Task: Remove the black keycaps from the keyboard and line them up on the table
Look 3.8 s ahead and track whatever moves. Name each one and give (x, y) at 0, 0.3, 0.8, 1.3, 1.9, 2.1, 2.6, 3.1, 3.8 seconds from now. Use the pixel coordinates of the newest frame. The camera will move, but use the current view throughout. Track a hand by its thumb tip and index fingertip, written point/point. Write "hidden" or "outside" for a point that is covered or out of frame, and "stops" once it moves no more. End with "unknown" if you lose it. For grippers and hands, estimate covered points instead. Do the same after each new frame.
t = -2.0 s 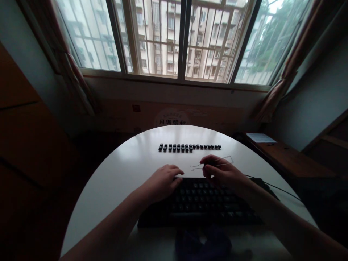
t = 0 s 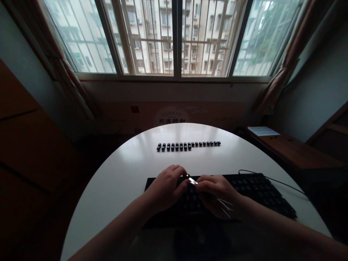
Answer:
wire keycap puller: (208, 192) (206, 195) (207, 188) (200, 185) hidden hidden hidden hidden (211, 138)
black keycap: (186, 176) (187, 177) (188, 177) (187, 174) (194, 146) (194, 148) stops
left hand: (187, 181)/(188, 180) (186, 181)/(187, 182) (185, 180)/(186, 181) (187, 180)/(189, 182) (181, 176)/(184, 174) (182, 179)/(186, 180) (182, 180)/(187, 182) stops
right hand: (202, 195)/(196, 196) (199, 197)/(196, 195) (203, 184)/(194, 180) (192, 181)/(186, 177) (196, 145)/(195, 144) (196, 149)/(194, 147) (195, 149)/(193, 147) (195, 149)/(193, 147) (213, 126)/(204, 136)

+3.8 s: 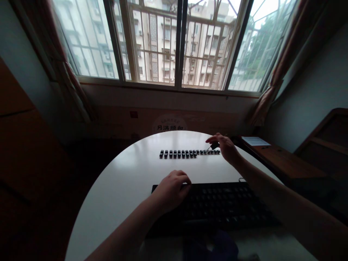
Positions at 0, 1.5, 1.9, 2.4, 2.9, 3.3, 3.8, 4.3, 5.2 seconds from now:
wire keycap puller: (215, 146) (215, 185) (223, 174) (220, 202) (214, 202) (214, 203) (226, 193) (220, 203) hidden
black keycap: hidden hidden (210, 182) (200, 183) (198, 183) (198, 183) (201, 183) (207, 188) (201, 156)
left hand: (189, 188)/(192, 189) (200, 203)/(210, 201) (199, 203)/(209, 200) (200, 190)/(195, 191) (196, 188)/(192, 191) (196, 188)/(193, 190) (198, 188)/(195, 190) (205, 196)/(203, 197) (188, 182)/(188, 188)
right hand: (217, 135)/(208, 144) (210, 187)/(212, 191) (222, 173)/(218, 180) (219, 207)/(219, 209) (210, 214)/(214, 212) (209, 211)/(214, 213) (222, 187)/(213, 182) (211, 199)/(206, 193) (202, 158)/(200, 157)

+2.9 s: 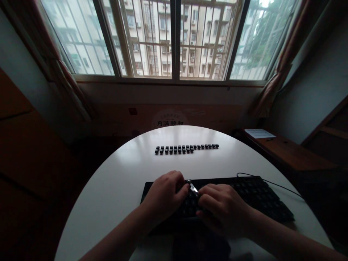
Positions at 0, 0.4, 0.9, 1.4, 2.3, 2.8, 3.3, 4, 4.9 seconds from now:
wire keycap puller: (206, 202) (205, 203) (217, 193) (212, 203) hidden hidden hidden hidden (219, 171)
black keycap: (188, 182) (187, 182) (189, 183) (196, 187) (197, 152) stops
left hand: (188, 186)/(183, 189) (188, 186)/(185, 188) (189, 187)/(186, 189) (196, 195)/(194, 196) (180, 180)/(181, 186) (181, 181)/(181, 186) (182, 182)/(182, 187) (182, 181)/(182, 186) (202, 215)/(210, 195)
right hand: (200, 214)/(205, 212) (199, 211)/(204, 213) (214, 186)/(204, 181) (202, 198)/(197, 192) (199, 154)/(198, 153) (199, 153)/(197, 150) (196, 151)/(195, 149) (198, 143)/(199, 145) (217, 168)/(215, 176)

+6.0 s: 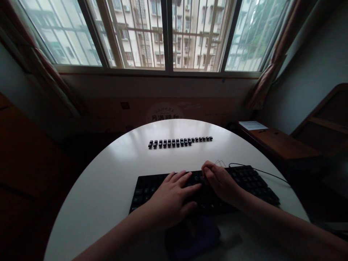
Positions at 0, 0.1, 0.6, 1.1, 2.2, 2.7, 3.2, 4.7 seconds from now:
wire keycap puller: (209, 173) (210, 172) (214, 186) (211, 188) hidden hidden hidden hidden
black keycap: hidden hidden (191, 175) (187, 173) (194, 144) stops
left hand: (195, 206)/(204, 185) (194, 206)/(203, 185) (190, 188)/(193, 177) (184, 176)/(186, 177) (186, 178)/(187, 168) (186, 190)/(187, 172) (186, 191)/(189, 175) (183, 193)/(188, 173)
right hand: (204, 170)/(203, 178) (205, 167)/(205, 176) (209, 188)/(208, 191) (209, 194)/(206, 196) (196, 148)/(194, 145) (198, 146)/(195, 144) (196, 144)/(194, 143) (195, 144)/(194, 141)

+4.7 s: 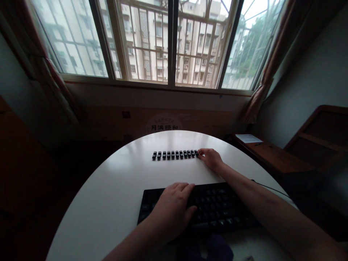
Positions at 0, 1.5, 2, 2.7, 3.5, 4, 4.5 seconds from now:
wire keycap puller: hidden (223, 175) (222, 178) (223, 182) (224, 185) (236, 204) (227, 213)
left hand: (193, 209)/(196, 187) (207, 218)/(215, 202) (211, 219)/(218, 199) (210, 221)/(217, 199) (209, 221)/(217, 200) (205, 198)/(200, 200) (202, 195)/(200, 203)
right hand: (199, 156)/(198, 154) (219, 172)/(216, 176) (216, 176)/(215, 184) (216, 180)/(215, 187) (217, 180)/(216, 188) (230, 208)/(230, 210) (220, 215)/(226, 221)

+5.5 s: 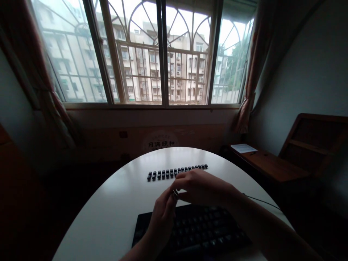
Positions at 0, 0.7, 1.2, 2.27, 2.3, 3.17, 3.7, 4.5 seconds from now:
black keycap: (175, 192) (194, 169) (196, 172) stops
right hand: (179, 198)/(176, 199) (196, 171)/(194, 170) (198, 174)/(196, 172) (196, 167)/(196, 167) (196, 164)/(197, 165) (217, 186)/(216, 197) (214, 191)/(215, 201) (212, 191)/(215, 202)

